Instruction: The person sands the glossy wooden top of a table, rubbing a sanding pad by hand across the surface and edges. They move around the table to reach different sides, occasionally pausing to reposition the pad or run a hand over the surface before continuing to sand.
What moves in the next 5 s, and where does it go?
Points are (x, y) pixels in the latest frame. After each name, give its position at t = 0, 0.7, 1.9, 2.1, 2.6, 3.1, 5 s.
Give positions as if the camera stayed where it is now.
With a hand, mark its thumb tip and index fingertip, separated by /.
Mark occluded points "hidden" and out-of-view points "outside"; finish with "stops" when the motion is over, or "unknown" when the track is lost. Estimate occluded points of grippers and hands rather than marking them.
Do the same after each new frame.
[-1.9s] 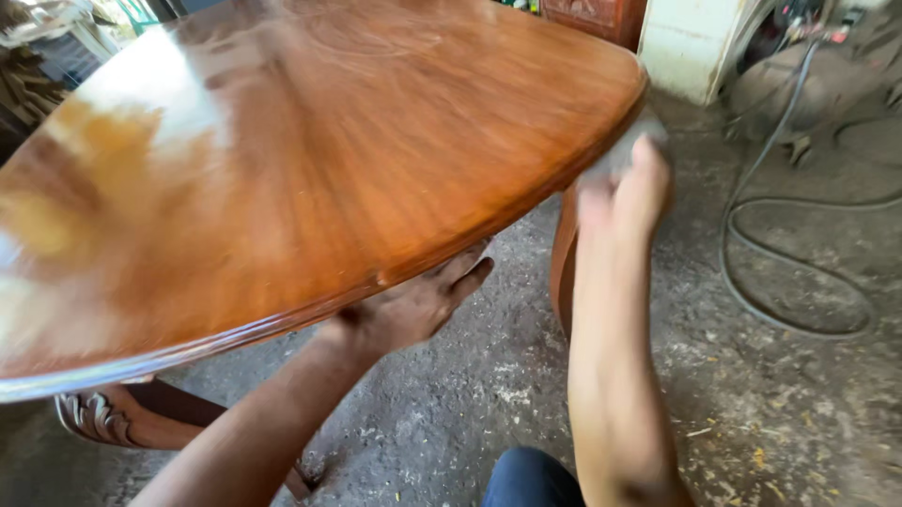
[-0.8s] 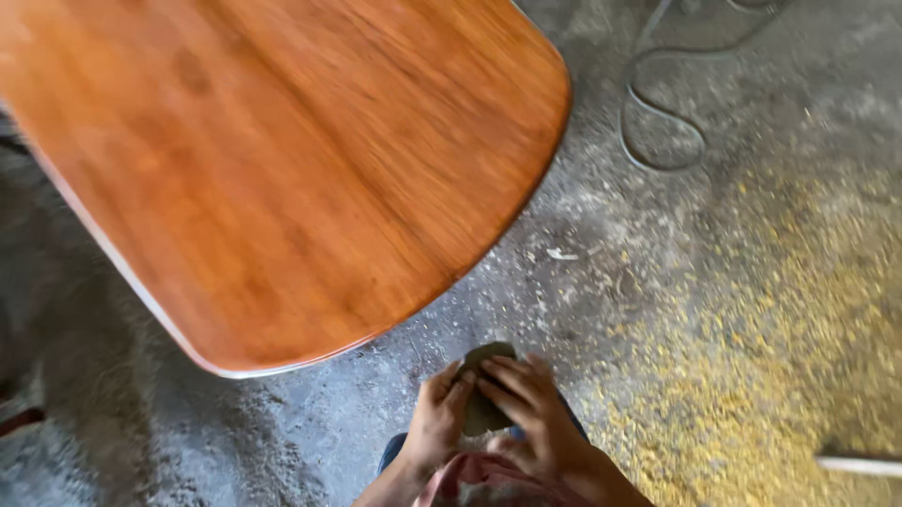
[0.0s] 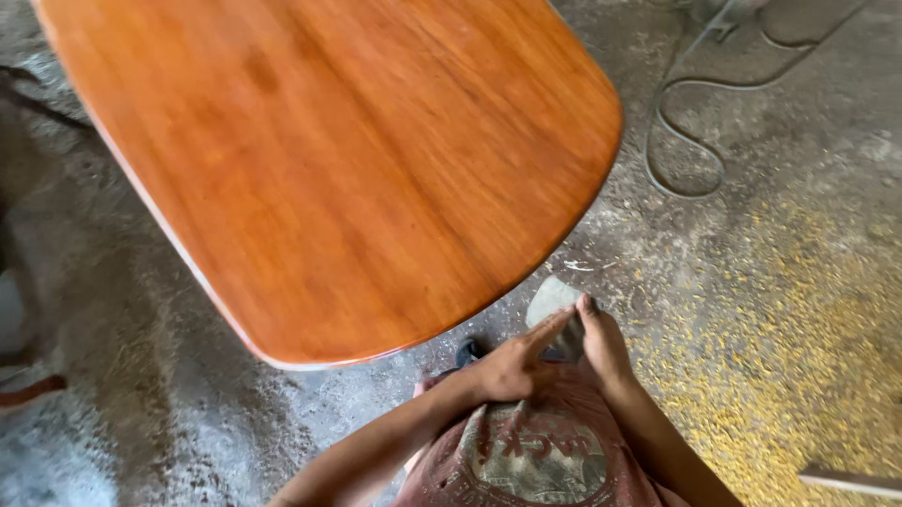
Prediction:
gray sandpaper pad: (555, 310) (604, 164) (610, 145) (608, 179) (538, 286) (596, 162) hidden
left hand: (558, 371)/(565, 308) (533, 163)/(508, 133) (532, 187)/(506, 155) (530, 184)/(505, 153) (535, 165)/(510, 135) (542, 155)/(517, 125) (540, 157)/(513, 128)
right hand: (591, 300)/(564, 312) (594, 167)/(609, 151) (615, 139)/(601, 169) (609, 176)/(591, 194) (539, 289)/(545, 275) (586, 175)/(596, 157) (623, 142)/(614, 166)

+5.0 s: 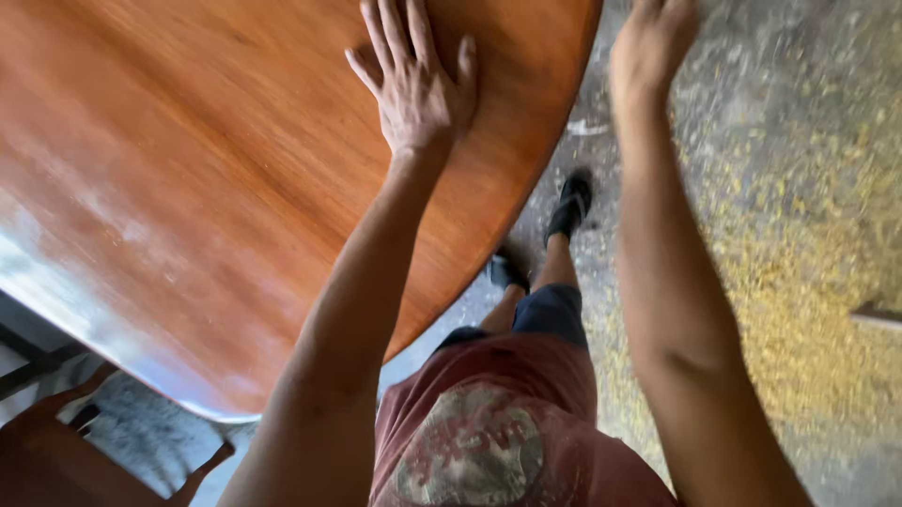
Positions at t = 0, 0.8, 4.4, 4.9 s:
gray sandpaper pad: hidden (528, 307) (400, 288) (347, 249)
left hand: (470, 37)/outside (474, 373)/(477, 339) (375, 275)/(400, 235) (443, 359)/(471, 339)
right hand: outside/(619, 14) (527, 280)/(531, 267) (432, 179)/(434, 126) (433, 179)/(435, 127)

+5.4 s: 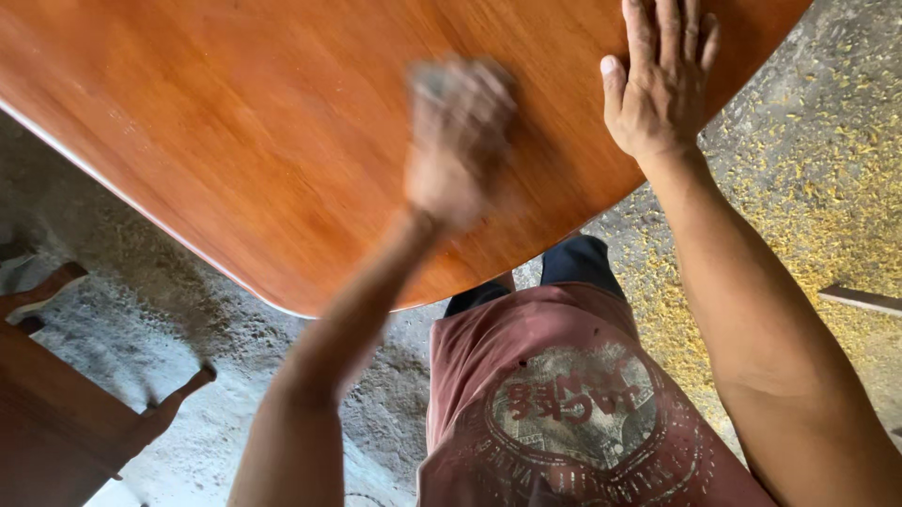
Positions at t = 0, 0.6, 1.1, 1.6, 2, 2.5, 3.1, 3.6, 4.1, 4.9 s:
gray sandpaper pad: (444, 85) (383, 166) (233, 140) (334, 381) (341, 422) (253, 439) (102, 371) outside outside (187, 180)
left hand: (501, 156)/(505, 99) (445, 218)/(458, 176) (319, 181)/(292, 133) (334, 394)/(341, 381) (341, 435)/(342, 424) (253, 438)/(260, 429) (97, 364)/(112, 351) outside outside outside

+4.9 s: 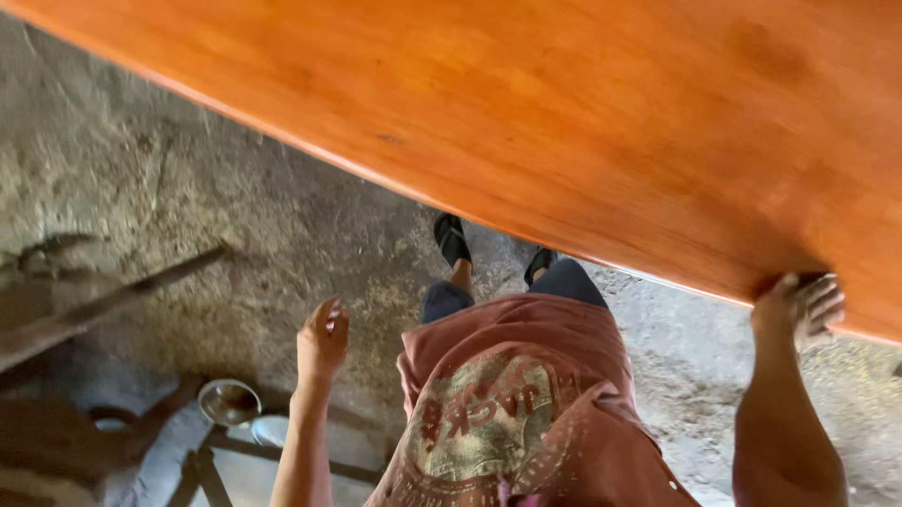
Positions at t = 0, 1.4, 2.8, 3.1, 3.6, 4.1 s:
gray sandpaper pad: (803, 287) hidden hidden (680, 11) (878, 1) hidden
left hand: (344, 311)/(337, 295) (583, 226)/(585, 199) (668, 133)/(647, 82) (658, 138)/(639, 85) (656, 144)/(640, 93) (658, 148)/(637, 96)
right hand: (732, 246)/(778, 231) outside outside (668, 57)/(665, 16) (833, 13)/outside outside

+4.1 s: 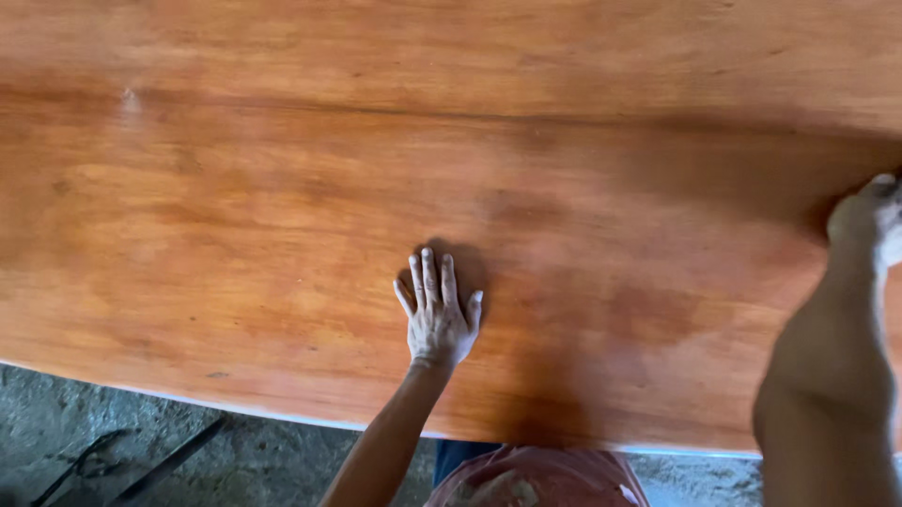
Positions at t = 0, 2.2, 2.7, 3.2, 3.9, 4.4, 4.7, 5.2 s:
gray sandpaper pad: hidden (609, 256) (892, 282) outside outside outside outside (617, 469)
left hand: (478, 294)/(442, 257) (459, 283)/(426, 247) (461, 283)/(427, 247) (468, 273)/(432, 234) (532, 468)/(549, 442) outside outside (592, 445)/(595, 436)
right hand: (795, 166)/(838, 136) (607, 276)/(608, 253) (786, 258)/(831, 235) (860, 429)/(862, 401) outside outside outside outside/(642, 443)

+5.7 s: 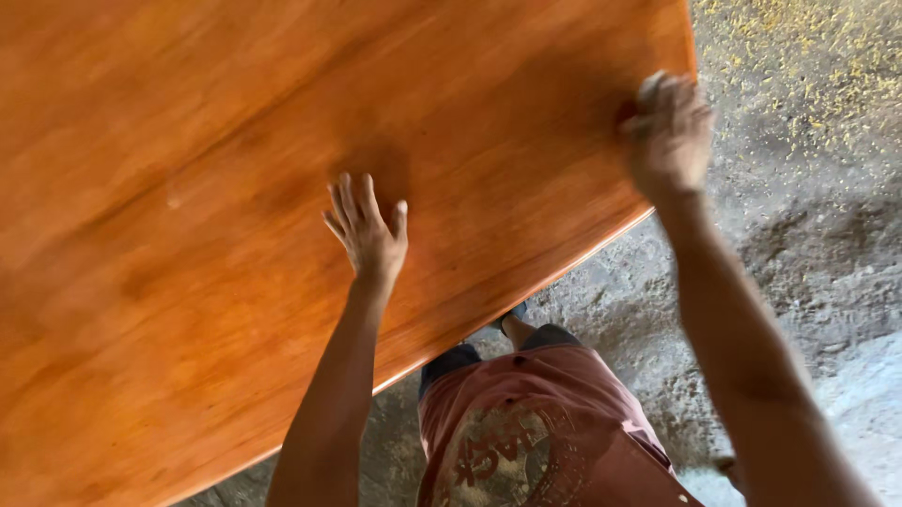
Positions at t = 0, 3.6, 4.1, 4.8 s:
gray sandpaper pad: (655, 93) hidden (348, 352) (445, 370)
left hand: (405, 209)/(370, 181) (310, 385)/(291, 359) (333, 403)/(309, 376) (399, 376)/(391, 331)
right hand: (609, 135)/(639, 89) (277, 381)/(264, 363) (356, 375)/(338, 351) (432, 393)/(443, 355)

